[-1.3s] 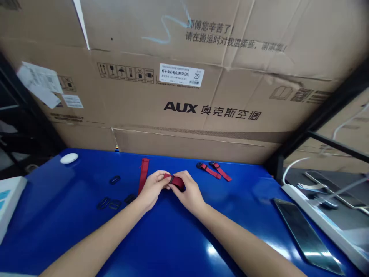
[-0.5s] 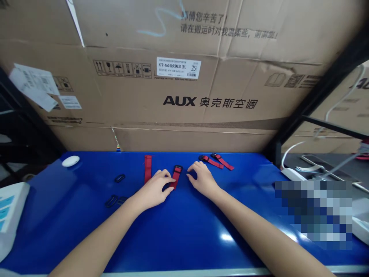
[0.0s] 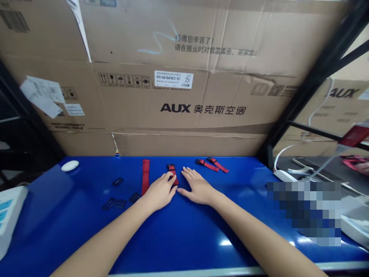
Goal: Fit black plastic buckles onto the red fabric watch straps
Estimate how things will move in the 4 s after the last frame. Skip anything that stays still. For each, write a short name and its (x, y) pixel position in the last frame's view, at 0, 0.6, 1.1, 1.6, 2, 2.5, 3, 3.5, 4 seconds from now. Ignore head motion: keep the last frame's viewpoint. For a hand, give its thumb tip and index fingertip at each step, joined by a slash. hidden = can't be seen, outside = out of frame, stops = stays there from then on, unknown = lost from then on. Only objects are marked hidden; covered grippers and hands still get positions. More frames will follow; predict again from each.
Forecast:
red fabric strap with black buckles: (173, 175) (173, 174) (173, 174) (173, 174) (173, 174) (173, 172) (205, 165) (206, 169) (206, 169)
red fabric strap: (145, 176) (145, 176) (145, 176) (145, 176) (145, 176) (144, 162) (138, 175) (171, 185) (186, 194)
left hand: (176, 186)/(178, 179) (168, 183)/(161, 169) (172, 187)/(167, 173) (172, 188)/(166, 173) (173, 188)/(167, 173) (162, 173)/(154, 166) (141, 176)/(134, 177) (162, 180)/(165, 182) (121, 180)/(118, 177)

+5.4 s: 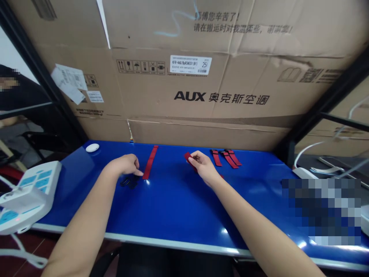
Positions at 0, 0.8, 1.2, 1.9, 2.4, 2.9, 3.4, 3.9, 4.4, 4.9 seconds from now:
red fabric strap: (190, 158) (188, 168) (187, 168) (187, 171) (184, 165) (184, 164) (173, 154) (180, 163) (178, 169) (179, 172)
black plastic slider buckle: (136, 176) (174, 164) (177, 165) (179, 167) (181, 166) (181, 163) hidden hidden hidden hidden
left hand: (141, 173)/(138, 168) (177, 163)/(179, 159) (180, 165)/(182, 160) (182, 171)/(182, 166) (184, 166)/(182, 164) (177, 168)/(176, 165) (175, 147)/(173, 149) (186, 158)/(184, 158) (183, 164)/(182, 162) (184, 168)/(183, 167)
right hand: (188, 158)/(190, 160) (183, 167)/(184, 168) (185, 166)/(185, 168) (187, 166)/(188, 169) (185, 162)/(185, 163) (191, 164)/(191, 164) (180, 165)/(178, 163) (181, 165)/(186, 171) (179, 170)/(187, 176) (179, 174)/(185, 179)

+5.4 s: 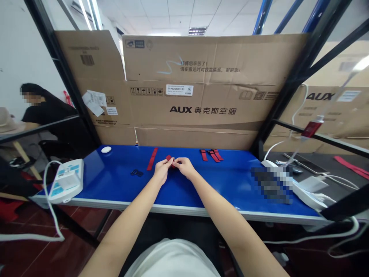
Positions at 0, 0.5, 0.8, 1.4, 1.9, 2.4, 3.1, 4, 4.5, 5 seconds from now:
left hand: (174, 158)/(173, 158) (173, 158)/(173, 158) (174, 159)/(173, 158) (169, 156)/(168, 160) (167, 163)/(165, 165) (178, 175)/(181, 167) (174, 171)/(170, 163) (174, 171)/(169, 163) (174, 171)/(168, 163) (171, 169)/(165, 162)
right hand: (173, 162)/(173, 165) (173, 164)/(173, 166) (173, 163)/(174, 165) (172, 163)/(173, 158) (184, 163)/(184, 154) (184, 171)/(186, 162) (177, 172)/(183, 162) (177, 172)/(184, 162) unknown

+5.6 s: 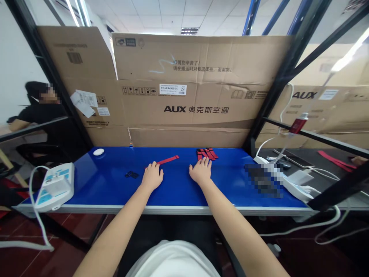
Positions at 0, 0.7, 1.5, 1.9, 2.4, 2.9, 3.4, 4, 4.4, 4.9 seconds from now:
red fabric strap: (166, 161) (177, 175) (180, 177) (171, 172) (183, 170) (184, 167) (171, 156) (173, 146) (173, 146) (170, 146)
black plastic loop buckle: (129, 174) (136, 165) (152, 165) (165, 166) hidden hidden hidden hidden hidden hidden
black plastic slider buckle: (135, 175) (135, 175) (135, 175) (135, 175) (148, 164) (157, 155) (165, 148) (169, 139) stops
left hand: (162, 169)/(161, 164) (138, 164)/(140, 162) (154, 167)/(154, 166) (164, 172)/(167, 165) (146, 174)/(140, 173) (160, 167)/(156, 163) (167, 156)/(166, 154) (170, 147)/(170, 146) (170, 149)/(170, 147) (172, 150)/(172, 148)
right hand: (191, 165)/(200, 158) (194, 172)/(189, 171) (163, 170)/(164, 174) (170, 167)/(170, 167) (175, 159)/(178, 161) (172, 167)/(170, 166) (173, 158)/(171, 158) (172, 148)/(173, 150) stops

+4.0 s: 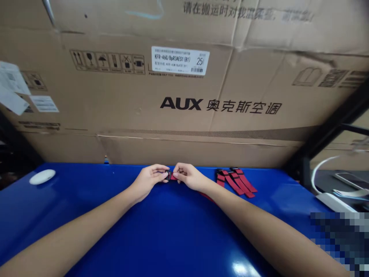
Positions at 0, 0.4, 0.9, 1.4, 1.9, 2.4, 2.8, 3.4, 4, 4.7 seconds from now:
red fabric strap: (175, 176) (176, 179) (170, 180) (174, 181) (178, 175) (169, 168) (169, 177) stops
black plastic slider buckle: (168, 175) (169, 177) (169, 178) (170, 180) (172, 176) (160, 168) hidden hidden hidden hidden
left hand: (168, 174)/(168, 169) (170, 178)/(169, 172) (173, 182)/(173, 174) (172, 181)/(173, 178) (169, 178)/(170, 173) (160, 164)/(156, 166) (165, 168)/(164, 168) (169, 174)/(170, 171) stops
right hand: (172, 175)/(175, 177) (174, 176)/(176, 179) (173, 178)/(174, 177) (176, 181)/(178, 182) (187, 173)/(184, 170) (177, 174)/(176, 173) (171, 178)/(172, 183) (171, 176)/(175, 185) (169, 175)/(172, 183) (169, 177)/(169, 183)

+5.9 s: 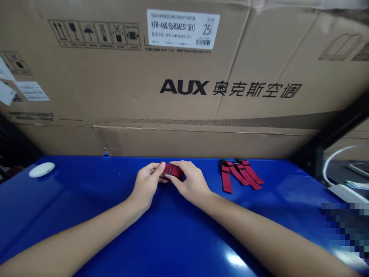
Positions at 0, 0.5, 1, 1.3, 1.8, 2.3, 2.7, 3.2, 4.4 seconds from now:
red fabric strap: (172, 170) (172, 179) (171, 182) (170, 180) (170, 180) (170, 180) (170, 180) (170, 180) (171, 198)
left hand: (164, 162)/(167, 168) (157, 168)/(157, 173) (167, 197)/(170, 191) (172, 194)/(172, 190) (166, 198)/(164, 174) (166, 198)/(164, 175) (166, 198)/(163, 175) (166, 198)/(165, 175) (175, 204)/(175, 194)
right hand: (169, 176)/(169, 167) (185, 182)/(183, 163) (184, 194)/(182, 176) (179, 201)/(183, 172) (176, 200)/(180, 172) unknown

